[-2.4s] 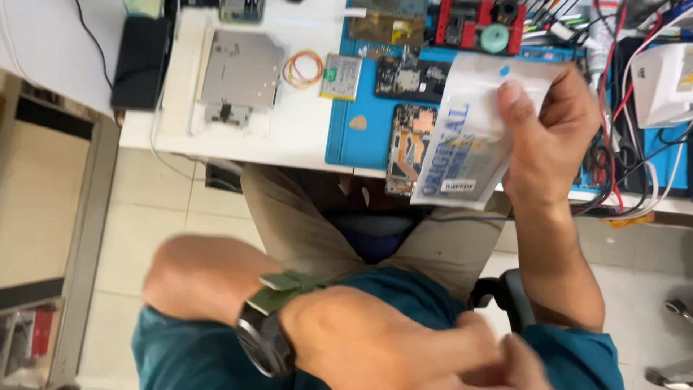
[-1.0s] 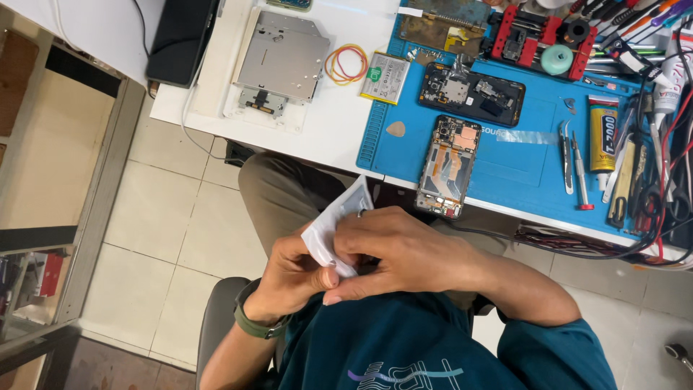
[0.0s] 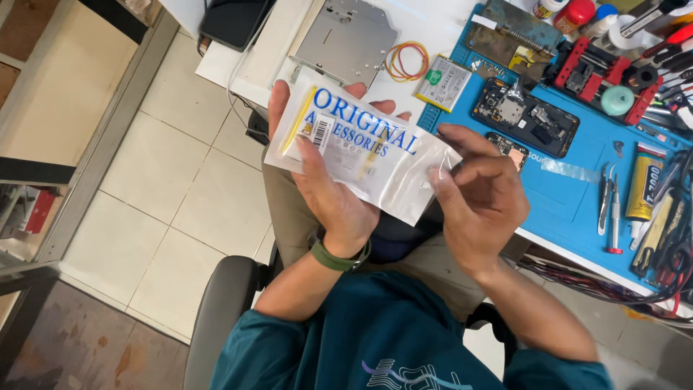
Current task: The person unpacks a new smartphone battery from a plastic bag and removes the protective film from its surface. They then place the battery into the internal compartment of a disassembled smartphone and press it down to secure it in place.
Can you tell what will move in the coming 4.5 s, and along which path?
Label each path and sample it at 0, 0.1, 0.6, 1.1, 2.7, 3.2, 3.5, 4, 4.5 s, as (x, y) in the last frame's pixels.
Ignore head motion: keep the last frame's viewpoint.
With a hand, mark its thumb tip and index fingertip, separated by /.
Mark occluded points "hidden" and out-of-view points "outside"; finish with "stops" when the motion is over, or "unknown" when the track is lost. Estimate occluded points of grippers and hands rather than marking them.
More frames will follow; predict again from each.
white printed plastic accessories bag: (360, 146) (360, 140) (379, 144) (404, 149) hidden hidden hidden hidden hidden
new white battery with yellow edges: (336, 141) (341, 134) (365, 137) (404, 151) (502, 199) (445, 166) (442, 178) (441, 183) (439, 198)
clear plastic battery sleeve: hidden hidden hidden hidden (507, 195) (455, 157) (454, 170) (462, 171) (461, 179)
left hand: (305, 147)/(285, 93) (288, 151)/(281, 84) (300, 150)/(342, 82) (344, 148)/(375, 89) unknown
right hand: (434, 179)/(462, 188) (422, 188)/(441, 182) (423, 206)/(414, 187) (424, 196)/(432, 185) (530, 210)/(547, 183) (496, 191)/(535, 153) (493, 195)/(487, 185) (527, 159)/(517, 153) (494, 161)/(516, 151)

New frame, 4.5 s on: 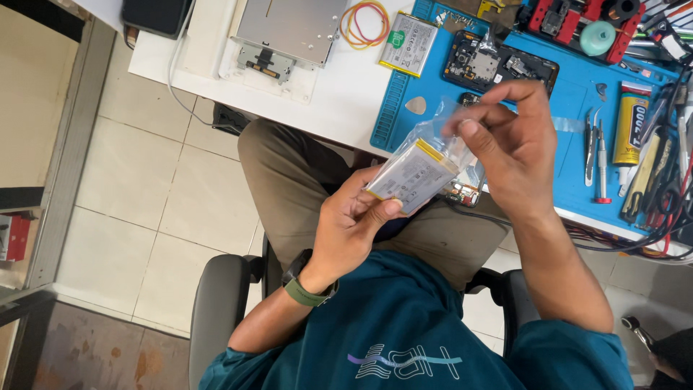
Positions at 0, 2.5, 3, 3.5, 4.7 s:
new white battery with yellow edges: (413, 178) (476, 158) (471, 190) (476, 183) (402, 198)
clear plastic battery sleeve: (433, 155) (355, 103) stops
right hand: (467, 130)/(490, 115) (500, 160)/(509, 126) (503, 195)/(519, 172) (499, 183)/(515, 161) (451, 162)/(448, 163)

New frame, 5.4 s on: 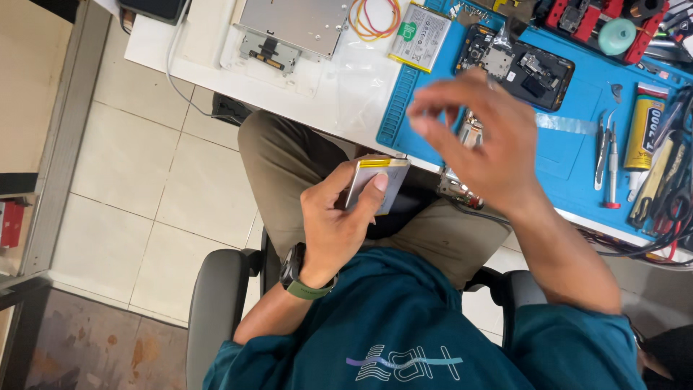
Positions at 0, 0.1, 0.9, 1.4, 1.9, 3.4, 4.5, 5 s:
new white battery with yellow edges: (377, 184) (379, 182) (391, 220) (396, 224) (406, 226) (415, 187) (422, 214) (423, 180)
left hand: (381, 184)/(384, 180) (388, 183)/(392, 171) (401, 195)/(382, 232) (408, 200)/(379, 238) (417, 204)/(390, 239) (418, 208)/(427, 195) (419, 209)/(420, 198) (413, 191)/(400, 152)
right hand: (411, 122)/(415, 112) (414, 178)/(419, 158) (425, 212)/(433, 195) (429, 215)/(454, 225) (445, 213)/(456, 218) (445, 200)/(453, 201) (468, 205)/(468, 213) (478, 188)/(479, 195)

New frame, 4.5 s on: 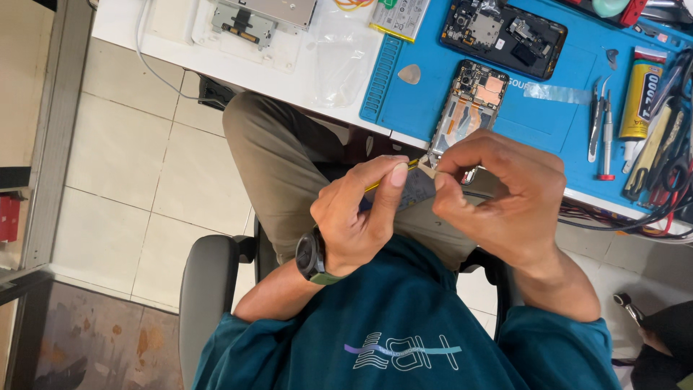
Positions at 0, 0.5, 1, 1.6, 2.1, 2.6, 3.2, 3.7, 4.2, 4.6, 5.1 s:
new white battery with yellow edges: (401, 184) (402, 150) (397, 157) (409, 162) (416, 169) (412, 158) (427, 165) (422, 161) (416, 167) (416, 184) (409, 183)
small beige tape strip: hidden (444, 145) (433, 153) (424, 175) (434, 185) (430, 182) (435, 175) (426, 169) (418, 173) hidden hidden
left hand: (397, 179)/(399, 168) (391, 161)/(378, 121) (370, 154)/(376, 133) (407, 177)/(409, 178) (419, 194)/(418, 198) (419, 189)/(418, 193) (417, 202)/(400, 138) (410, 198)/(400, 153) (401, 199)/(396, 163) (400, 203)/(381, 159) (400, 173)/(379, 137)
right hand: (448, 173)/(447, 181) (460, 156)/(461, 162) (441, 167)/(447, 167) (432, 183)/(444, 179) (448, 189)/(456, 186) (441, 213)/(486, 164) (441, 185)/(480, 162) (429, 175)/(467, 161) (420, 179)/(458, 162) (415, 176)/(466, 134) (432, 168)/(465, 140)

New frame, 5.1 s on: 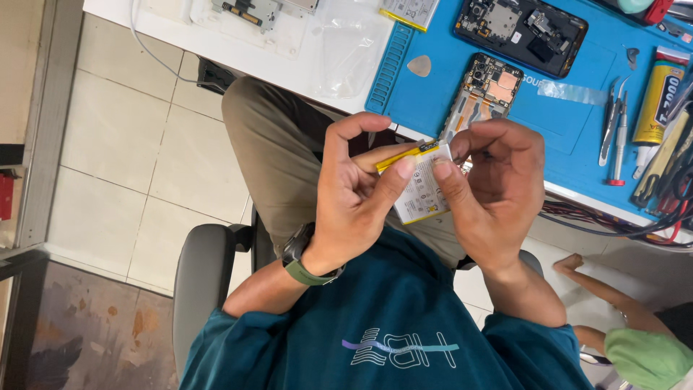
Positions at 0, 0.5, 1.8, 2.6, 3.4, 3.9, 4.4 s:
new white battery with yellow edges: (417, 182) (417, 171) (382, 154) (459, 166) (392, 125) (377, 134) (437, 152)
clear ballpoint pen: hidden hidden hidden hidden hidden (688, 160) (556, 176)
left hand: (408, 172)/(387, 132) (400, 169)/(386, 117) (392, 158)/(393, 135) (472, 166)/(465, 146) (356, 103)/(407, 89) (375, 124)/(397, 106) (445, 140)/(454, 113)
right hand: (442, 168)/(479, 139) (444, 158)/(468, 130) (398, 153)/(420, 118) (521, 162)/(528, 138) (658, 91)/(674, 88) (676, 217)/(669, 209) (572, 186)/(584, 139)

